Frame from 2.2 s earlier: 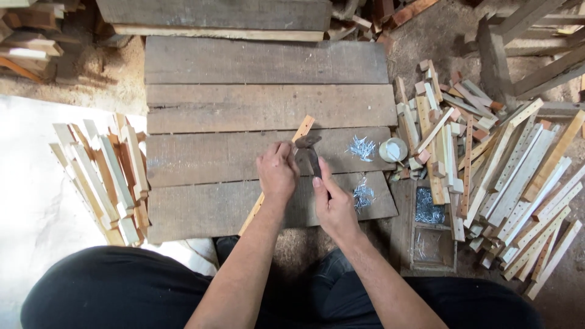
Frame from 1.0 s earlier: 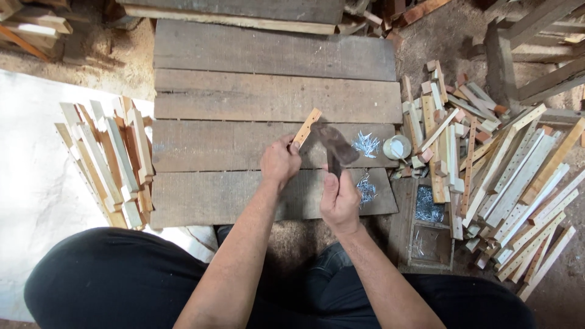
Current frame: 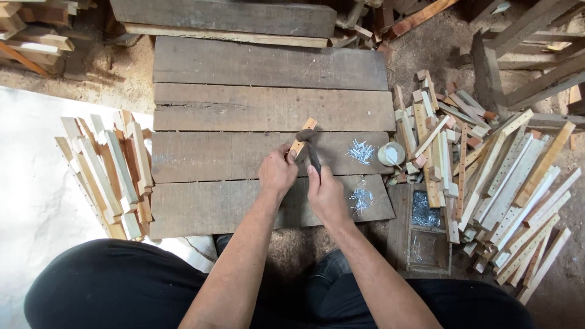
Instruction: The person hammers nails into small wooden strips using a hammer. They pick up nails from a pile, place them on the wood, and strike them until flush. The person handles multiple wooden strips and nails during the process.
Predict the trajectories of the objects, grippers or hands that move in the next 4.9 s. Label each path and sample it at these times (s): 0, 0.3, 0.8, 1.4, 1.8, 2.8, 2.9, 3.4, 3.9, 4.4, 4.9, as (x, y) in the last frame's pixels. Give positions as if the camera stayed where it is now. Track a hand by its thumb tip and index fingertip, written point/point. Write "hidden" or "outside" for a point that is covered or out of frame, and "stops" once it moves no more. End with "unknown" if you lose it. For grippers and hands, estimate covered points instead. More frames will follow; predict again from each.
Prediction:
dark metal hammer: (314, 157) (313, 160) (344, 187) (344, 187) (344, 187) (344, 187) (344, 187) (344, 187) (344, 187) (339, 177) (333, 174)
drilled wooden strip assembly: (293, 152) (293, 151) (278, 160) (270, 175) (277, 177) (277, 172) (287, 166) (275, 183) stops
small silver nail: hidden hidden hidden hidden hidden (362, 161) (362, 160) (332, 157) (305, 159) (298, 157) hidden
left hand: (291, 153)/(290, 149) (292, 153)/(292, 150) (266, 147)/(248, 137) (299, 178)/(302, 168) (303, 170)/(289, 158) (297, 162)/(284, 148) (302, 164)/(291, 151) (309, 162)/(295, 142) (304, 161)/(304, 162) (299, 157)/(301, 157) (298, 161)/(303, 159)
right hand: (311, 168)/(316, 181) (310, 169)/(317, 178) (322, 179)/(325, 175) (339, 161)/(336, 160) (356, 159)/(358, 156) (360, 163)/(360, 162) (361, 163)/(360, 159) (336, 160)/(336, 153) (306, 163)/(310, 150) (325, 182)/(324, 194) (326, 190)/(329, 166)

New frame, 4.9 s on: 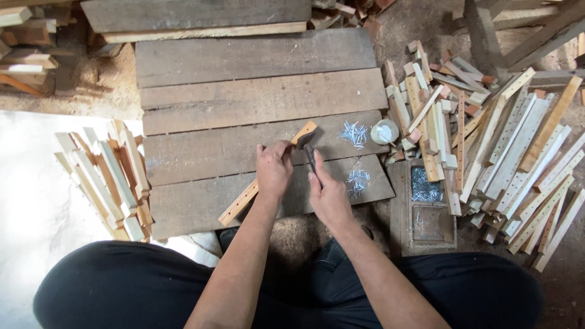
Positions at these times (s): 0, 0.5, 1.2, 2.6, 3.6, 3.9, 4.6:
dark metal hammer: (312, 161) (308, 162) (338, 156) (321, 155) (298, 156) stops
drilled wooden strip assembly: (268, 173) (268, 175) (284, 164) (262, 167) stops
left hand: (288, 153)/(293, 149) (292, 150)/(294, 151) (298, 149)/(297, 153) (289, 147)/(288, 145) (287, 147)/(280, 136) (289, 151)/(283, 143) (288, 151)/(283, 148)
right hand: (314, 178)/(316, 154) (313, 179)/(314, 157) (334, 166)/(346, 148) (320, 172)/(324, 150) (306, 172)/(305, 150) (312, 173)/(308, 153) (306, 168)/(303, 149)

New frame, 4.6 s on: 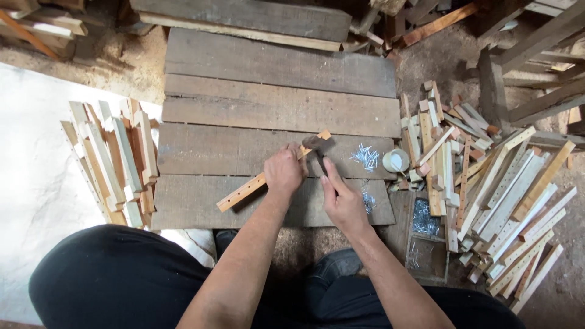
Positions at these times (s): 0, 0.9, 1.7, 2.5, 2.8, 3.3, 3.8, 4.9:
dark metal hammer: (323, 164) (314, 165) (340, 199) (340, 199) (340, 199) (340, 199) (340, 199) (346, 186)
drilled wooden strip assembly: (273, 171) (271, 172) (281, 184) (277, 180) stops
small silver nail: hidden hidden hidden (366, 202) (363, 199) (310, 159) stops
left hand: (301, 160)/(297, 156) (300, 160)/(295, 156) (308, 173)/(301, 163) (308, 157)/(303, 152) (306, 158)/(302, 149) (309, 162)/(310, 160) stops
right hand: (323, 180)/(323, 161) (317, 183)/(317, 161) (368, 204)/(362, 206) (371, 200)/(371, 201) (370, 193)/(370, 196) (313, 162)/(311, 151) (319, 164)/(319, 161) (334, 186)/(330, 196)

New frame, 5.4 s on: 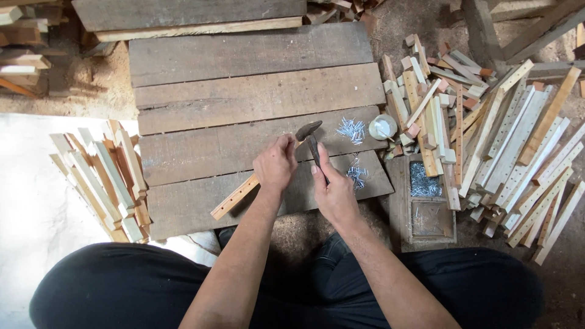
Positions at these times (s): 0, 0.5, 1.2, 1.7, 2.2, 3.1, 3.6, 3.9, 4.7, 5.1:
dark metal hammer: (316, 155) (314, 156) (309, 154) (307, 150) (312, 156) (324, 179) stops
drilled wooden strip assembly: (262, 175) (263, 170) (263, 169) (263, 170) (257, 176) (257, 161) (270, 183) (258, 173) stops
left hand: (293, 144)/(294, 143) (293, 145)/(293, 143) (291, 151)/(289, 143) (291, 150)/(290, 144) (287, 153)/(280, 144) (287, 166)/(296, 154) (296, 164)/(289, 154) (285, 157)/(281, 143) (290, 147)/(287, 141) (288, 146)/(285, 140)
right hand: (317, 170)/(320, 147) (316, 171)/(319, 148) (313, 167)/(314, 142) (309, 162)/(311, 138) (306, 170)/(315, 145) (334, 148)/(327, 146) (354, 178)/(352, 177) (352, 180)/(358, 177) (349, 181)/(353, 178) (354, 174)/(356, 173)

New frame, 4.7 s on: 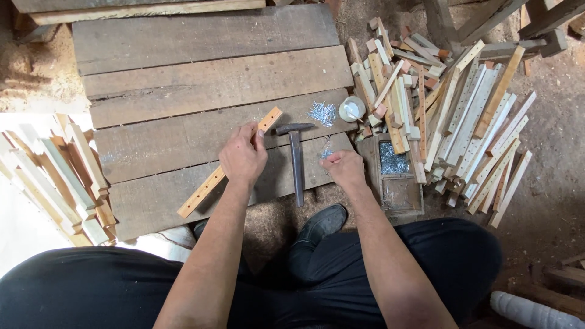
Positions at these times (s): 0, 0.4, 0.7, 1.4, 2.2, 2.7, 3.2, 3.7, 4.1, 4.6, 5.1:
dark metal hammer: (297, 158) (297, 158) (297, 158) (297, 158) (300, 151) (290, 136) (283, 140) stops
small silver nail: (322, 162) (327, 158) (319, 149) (261, 130) (254, 129) hidden hidden hidden hidden hidden hidden
right hand: (322, 163)/(326, 161) (327, 156)/(328, 155) (319, 149)/(320, 147) (271, 131)/(264, 125) (293, 164)/(292, 170) (295, 158)/(292, 137) (287, 156)/(284, 129) (286, 154)/(283, 126) (286, 154)/(284, 129) (290, 158)/(287, 133) (286, 159)/(282, 132)

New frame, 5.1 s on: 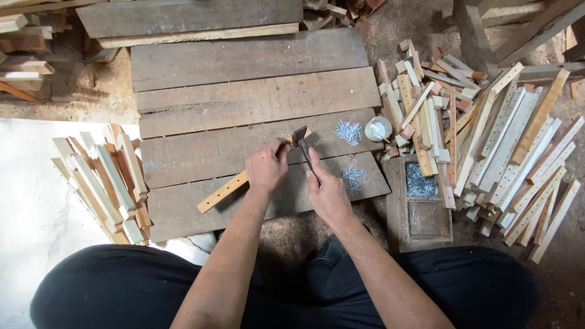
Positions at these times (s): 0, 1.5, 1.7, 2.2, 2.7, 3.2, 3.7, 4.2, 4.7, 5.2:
dark metal hammer: (307, 158) (312, 153) (300, 160) (301, 155) (297, 156) (314, 179) (313, 170) stops
drilled wooden strip assembly: (253, 171) (257, 179) (258, 176) (258, 177) (259, 175) (290, 165) (291, 181) (287, 176) (249, 154) (125, 171)
left hand: (286, 149)/(286, 144) (284, 154)/(283, 146) (285, 153)/(284, 145) (284, 154)/(281, 148) (282, 153)/(280, 150) (289, 128)/(293, 130) (291, 145)/(301, 138) (277, 132)/(290, 129) (242, 142)/(245, 138) (121, 193)/(112, 183)
right hand: (309, 176)/(307, 150) (314, 168)/(317, 142) (303, 176)/(304, 151) (305, 171)/(306, 148) (299, 172)/(300, 148) (312, 173)/(308, 183) (298, 191)/(286, 203) (295, 196)/(279, 198) (264, 178)/(265, 169) (149, 191)/(148, 183)

